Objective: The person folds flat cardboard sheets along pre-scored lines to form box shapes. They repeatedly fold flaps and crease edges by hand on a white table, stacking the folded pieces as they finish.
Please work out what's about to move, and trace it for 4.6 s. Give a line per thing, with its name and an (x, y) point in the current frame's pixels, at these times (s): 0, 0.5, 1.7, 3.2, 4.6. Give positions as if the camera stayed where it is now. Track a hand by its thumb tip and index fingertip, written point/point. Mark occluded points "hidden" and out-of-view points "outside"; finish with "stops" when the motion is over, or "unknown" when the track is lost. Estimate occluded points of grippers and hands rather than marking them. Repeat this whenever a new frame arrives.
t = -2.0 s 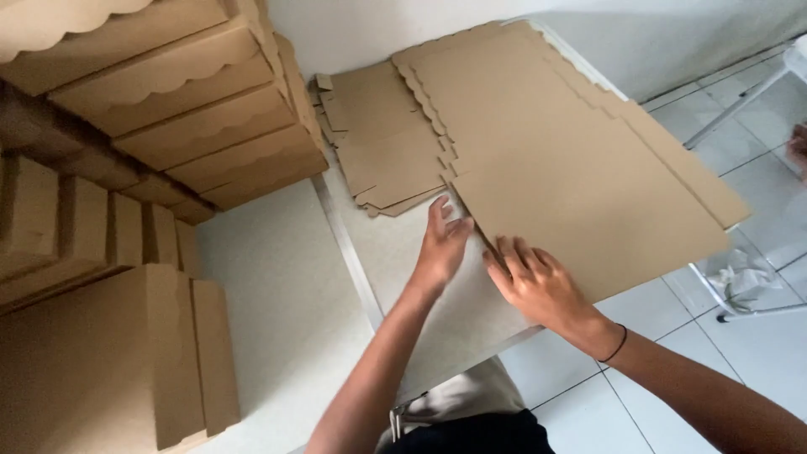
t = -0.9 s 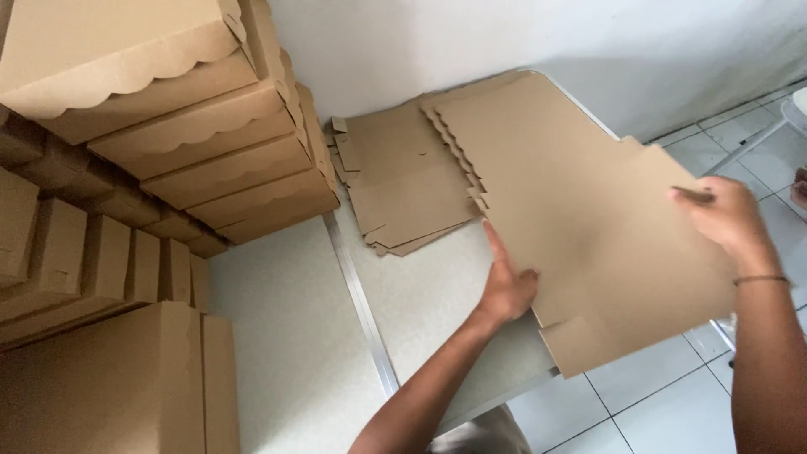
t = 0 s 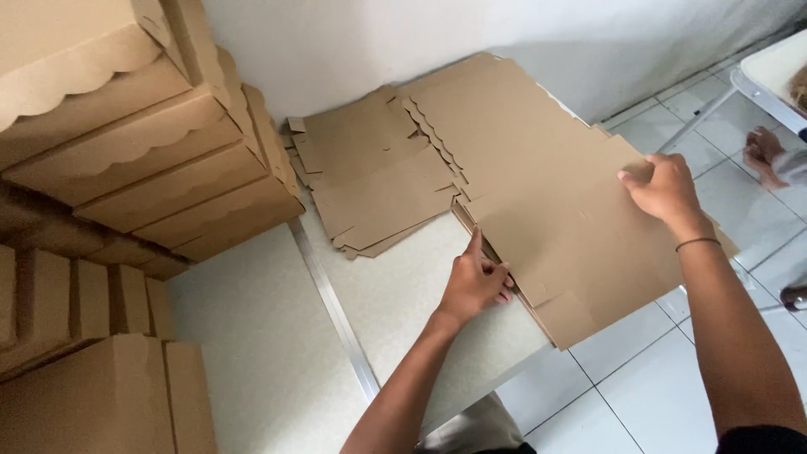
flat brown cardboard box sheet with scalloped edge: (555, 195) (549, 187) (544, 177) (544, 162) (618, 130)
left hand: (508, 266)/(474, 228) (499, 260)/(486, 228) (498, 258)/(496, 236) (510, 264)/(514, 239) (536, 324)/(545, 285)
right hand: (622, 174)/(650, 156) (593, 189)/(614, 167) (534, 291)/(531, 265) (585, 236)/(586, 250) (740, 132)/(723, 218)

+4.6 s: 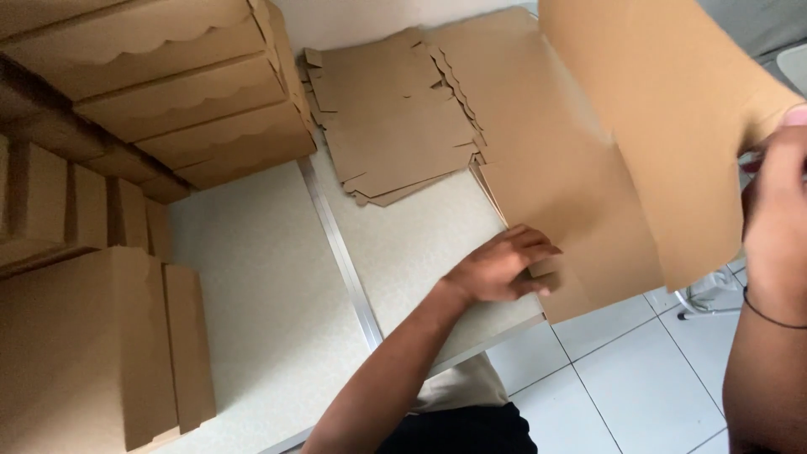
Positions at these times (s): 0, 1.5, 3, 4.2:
flat brown cardboard box sheet with scalloped edge: (668, 101) (415, 205) (403, 210) (390, 211)
left hand: (548, 292)/(561, 255) (289, 269)/(272, 219) (331, 372)/(307, 306) (274, 374)/(279, 363)
right hand: (799, 115)/(761, 202) (353, 206)/(318, 146) (411, 338)/(384, 280) (385, 342)/(359, 311)

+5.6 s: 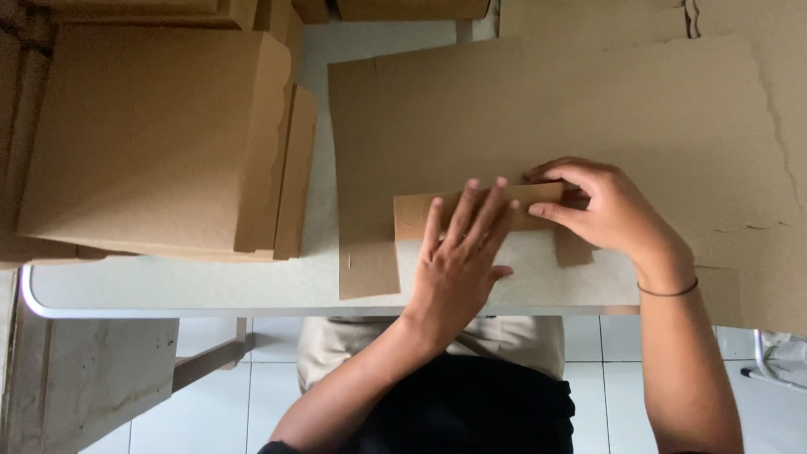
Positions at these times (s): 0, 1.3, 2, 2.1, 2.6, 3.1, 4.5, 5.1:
flat brown cardboard box sheet with scalloped edge: (555, 151) (567, 152) (553, 141) (554, 143) (558, 139) (574, 137) (554, 124) (570, 124)
left hand: (507, 272)/(518, 201) (513, 272)/(495, 211) (511, 275)/(472, 211) (514, 277)/(464, 213) (515, 282)/(466, 213) (494, 283)/(459, 217) (358, 287)/(401, 251) (405, 256)/(410, 255)
right hand: (530, 210)/(525, 179) (532, 215)/(540, 182) (514, 266)/(492, 223) (513, 270)/(490, 224) (510, 262)/(496, 223) (484, 267)/(473, 224) (469, 251)/(430, 237) (456, 255)/(429, 221)

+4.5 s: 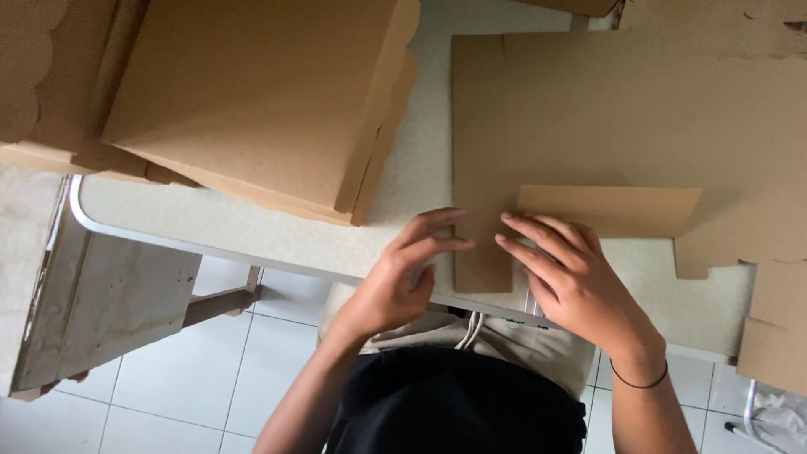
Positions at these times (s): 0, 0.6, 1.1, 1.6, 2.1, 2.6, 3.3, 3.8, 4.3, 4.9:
flat brown cardboard box sheet with scalloped edge: (681, 149) (691, 152) (684, 152) (682, 150) (672, 139) (694, 139) (669, 149) (682, 151) (685, 152) (675, 153)
left hand: (412, 274)/(473, 247) (464, 251)/(470, 252) (467, 224)/(470, 181) (479, 267)/(478, 231) (476, 269)/(481, 225) (489, 275)/(484, 224) (600, 283)/(628, 213) (629, 217)/(614, 201) (625, 232)/(639, 228) (605, 233)/(623, 230)
right hand: (533, 261)/(499, 238) (513, 261)/(498, 221) (499, 237)/(499, 175) (494, 257)/(503, 209) (468, 288)/(490, 231) (481, 300)/(490, 242) (670, 296)/(685, 229) (661, 286)/(685, 243) (678, 252)/(689, 257) (682, 256)/(686, 249)

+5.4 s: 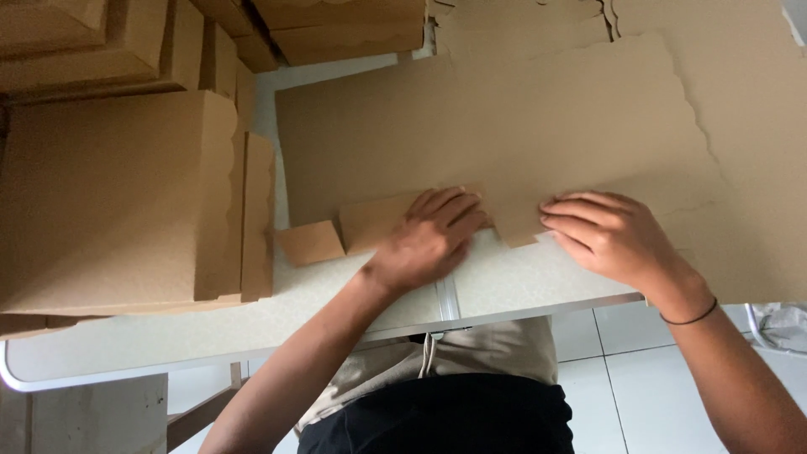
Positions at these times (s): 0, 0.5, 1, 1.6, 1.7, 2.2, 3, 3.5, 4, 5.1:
flat brown cardboard box sheet with scalloped edge: (485, 141) (489, 154) (487, 147) (485, 142) (485, 143) (484, 144) (488, 144) (482, 144) (476, 146) (471, 172)
left hand: (470, 234)/(484, 215) (494, 237)/(488, 245) (510, 227)/(513, 207) (518, 230)/(518, 191) (512, 227)/(521, 187) (516, 226)/(521, 186) (508, 269)/(497, 199) (503, 272)/(500, 214) (502, 277)/(498, 213) (563, 260)/(568, 260)
right hand: (552, 223)/(545, 221) (548, 242)/(541, 239) (544, 225)/(532, 209) (547, 213)/(545, 200) (543, 214)/(544, 195) (537, 211)/(542, 182) (504, 272)/(518, 205) (506, 264)/(510, 200) (546, 254)/(574, 184) (676, 250)/(665, 259)

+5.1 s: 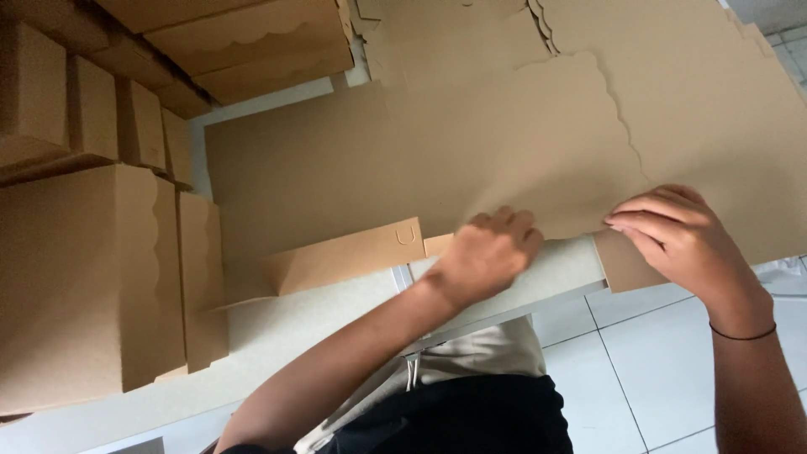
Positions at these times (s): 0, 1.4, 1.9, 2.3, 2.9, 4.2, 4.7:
flat brown cardboard box sheet with scalloped edge: (416, 170) (413, 167) (411, 165) (412, 163) (418, 167) (421, 166) (442, 166)
left hand: (519, 244)/(524, 243) (566, 258)/(569, 194) (564, 256)/(570, 197) (564, 264)/(563, 205) (555, 287)/(574, 228) (500, 300)/(493, 228) (492, 290)/(504, 237)
right hand: (623, 217)/(614, 227) (595, 230)/(599, 186) (562, 257)/(569, 205) (563, 263)/(581, 197) (579, 251)/(596, 206) (642, 243)/(644, 191) (672, 243)/(662, 229)

